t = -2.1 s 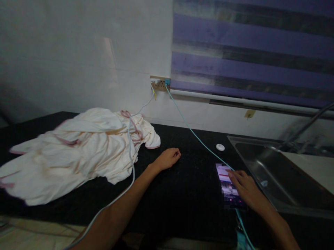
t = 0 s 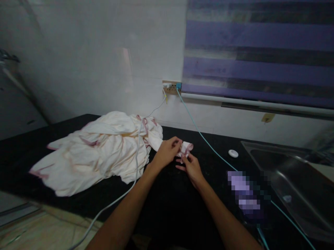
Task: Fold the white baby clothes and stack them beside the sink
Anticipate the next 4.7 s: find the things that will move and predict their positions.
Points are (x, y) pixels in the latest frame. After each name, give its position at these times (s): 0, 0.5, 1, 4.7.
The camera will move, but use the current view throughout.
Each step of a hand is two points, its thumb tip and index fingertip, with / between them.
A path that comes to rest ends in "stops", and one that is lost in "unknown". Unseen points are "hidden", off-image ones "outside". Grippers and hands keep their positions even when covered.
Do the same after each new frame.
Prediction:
white pants with elastic waistband: (114, 124) (114, 124) (154, 121) (169, 180)
white top with pink trim: (99, 154) (110, 152) (117, 137) (117, 137)
left hand: (181, 141)/(180, 147) (117, 124)/(109, 131) (154, 101)/(151, 117) (157, 153)/(154, 147)
right hand: (180, 153)/(181, 152) (184, 155)/(184, 155) (167, 165)/(171, 155) (197, 156)/(199, 147)

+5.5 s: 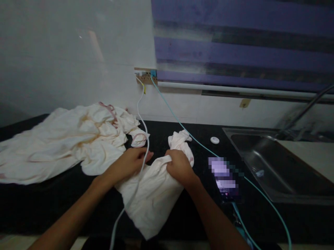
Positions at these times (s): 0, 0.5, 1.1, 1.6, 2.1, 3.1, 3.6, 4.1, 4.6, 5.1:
white pants with elastic waistband: (152, 189) (159, 190) (149, 177) (132, 178) (141, 177) (148, 187) (149, 186) (149, 185) (144, 182) (144, 184)
right hand: (171, 164)/(165, 161) (173, 149)/(168, 142) (178, 149)/(172, 150) (178, 152)/(176, 153) (177, 159)/(173, 144) (186, 149)/(190, 146) (195, 154)/(192, 145) (198, 150)/(198, 144) (196, 151)/(192, 148) (196, 157)/(191, 150)

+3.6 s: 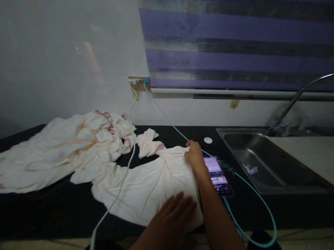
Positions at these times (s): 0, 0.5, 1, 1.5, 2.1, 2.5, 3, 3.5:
left hand: (185, 240)/(197, 205) (180, 227)/(196, 205) (173, 200)/(175, 206) (186, 168)/(178, 169) (181, 174)/(176, 178) (195, 176)/(192, 177) (196, 230)/(201, 202) (209, 217)/(217, 194)
right hand: (189, 154)/(186, 146) (192, 151)/(192, 144) (190, 152)/(186, 149) (190, 157)/(185, 151) (191, 157)/(187, 153) (191, 150)/(188, 151) (193, 153)/(189, 150) (175, 146)/(176, 144)

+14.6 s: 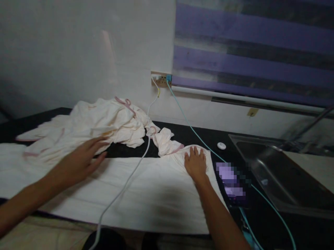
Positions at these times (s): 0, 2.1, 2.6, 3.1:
white pants with elastic waistband: (120, 191) (123, 188) (126, 187) (122, 186)

